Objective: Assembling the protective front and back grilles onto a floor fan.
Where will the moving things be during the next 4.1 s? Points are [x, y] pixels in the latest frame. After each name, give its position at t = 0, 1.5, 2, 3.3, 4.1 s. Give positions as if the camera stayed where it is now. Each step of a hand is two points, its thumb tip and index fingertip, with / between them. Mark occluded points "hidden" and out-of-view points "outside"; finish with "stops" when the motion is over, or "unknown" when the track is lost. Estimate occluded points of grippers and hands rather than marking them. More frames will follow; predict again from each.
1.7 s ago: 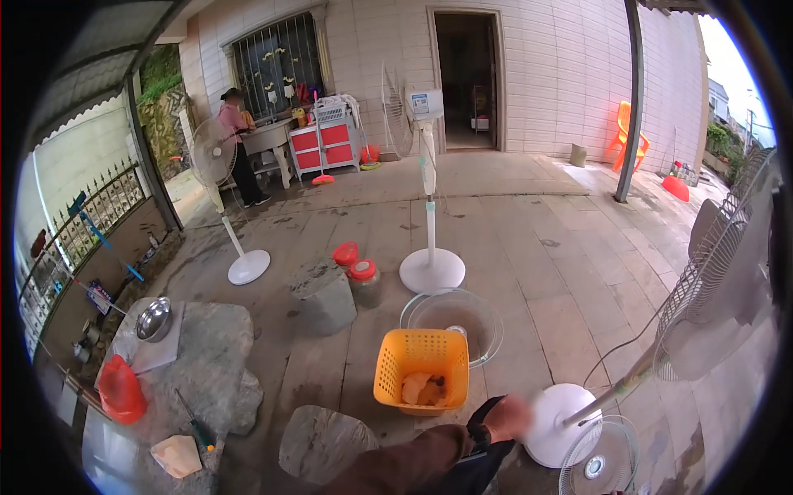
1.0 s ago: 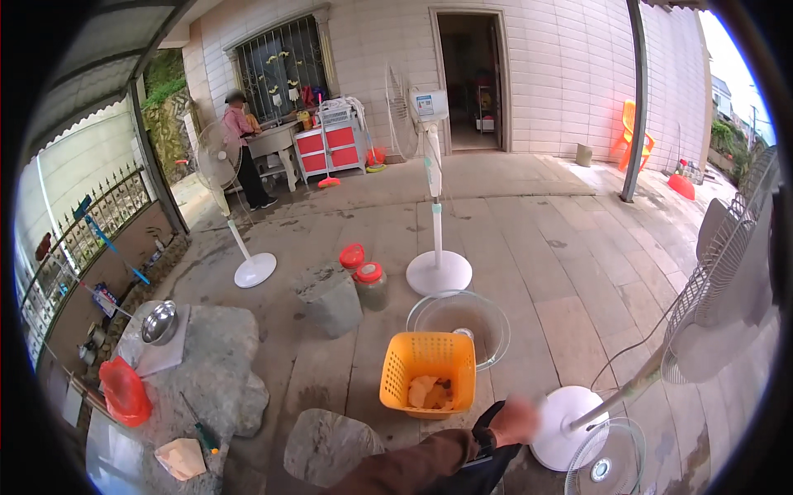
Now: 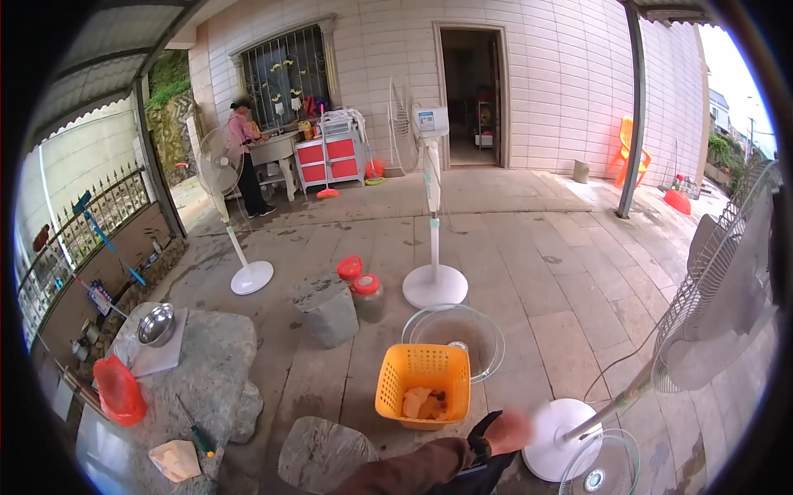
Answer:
left hand: [531, 433]/[527, 431] [531, 434]/[526, 432] [530, 432]/[526, 431] [519, 427]/[512, 418] [537, 433]/[528, 427]

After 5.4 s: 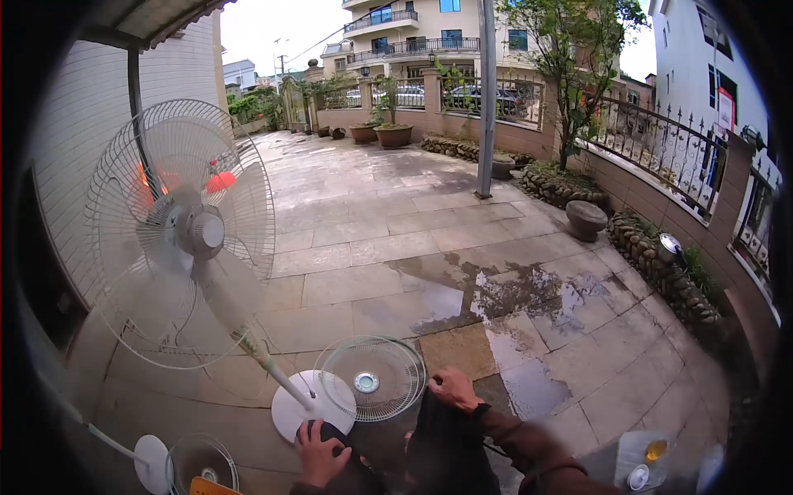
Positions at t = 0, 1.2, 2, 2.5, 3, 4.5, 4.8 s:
left hand: [348, 453]/[341, 451] [355, 447]/[346, 446] [366, 430]/[361, 428] [364, 432]/[356, 430] [366, 436]/[357, 434] [366, 431]/[358, 429] [364, 430]/[356, 426]
right hand: [430, 382]/[433, 381] [453, 386]/[457, 385] [481, 391]/[484, 391] stops

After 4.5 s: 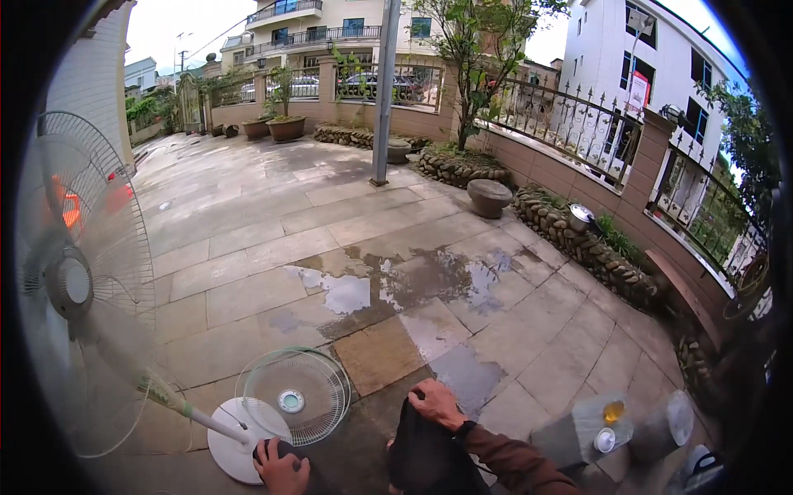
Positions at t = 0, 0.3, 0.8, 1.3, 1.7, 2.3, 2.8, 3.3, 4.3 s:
left hand: [307, 462]/[298, 460] [305, 460]/[295, 458] [304, 460]/[294, 456] [303, 457]/[294, 453] [297, 445]/[287, 447] stops

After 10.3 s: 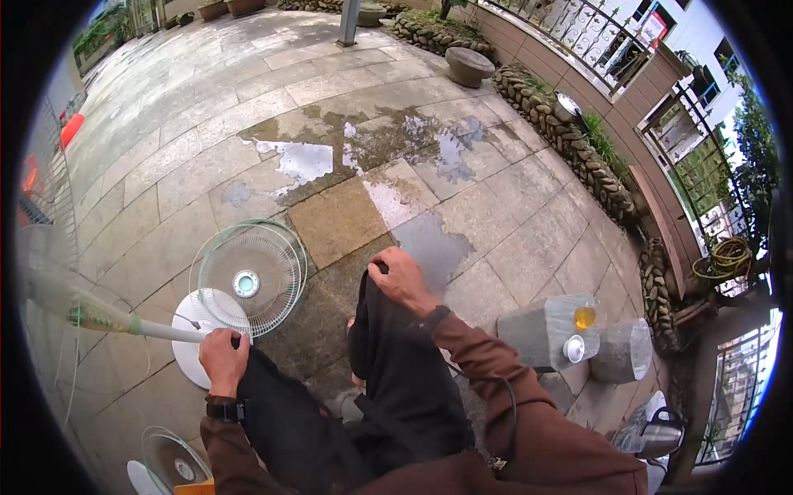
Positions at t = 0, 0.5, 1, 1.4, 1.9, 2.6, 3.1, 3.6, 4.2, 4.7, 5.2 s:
left hand: [245, 337]/[236, 339] [251, 334]/[242, 337] [247, 334]/[241, 338] [222, 333]/[230, 336] [221, 358]/[227, 353] [182, 373]/[186, 360] [214, 364]/[220, 357] [241, 372]/[247, 369] [254, 383]/[259, 380] [261, 384]/[265, 381] [264, 383]/[269, 381]
right hand: [372, 265]/[374, 263] [378, 262]/[381, 260] [378, 262]/[381, 259] [379, 261]/[381, 258] [371, 266]/[372, 261] [288, 278]/[283, 279] [264, 312]/[266, 316] [299, 310]/[308, 315] [292, 317]/[295, 321] [291, 315]/[290, 320] [295, 309]/[294, 313]

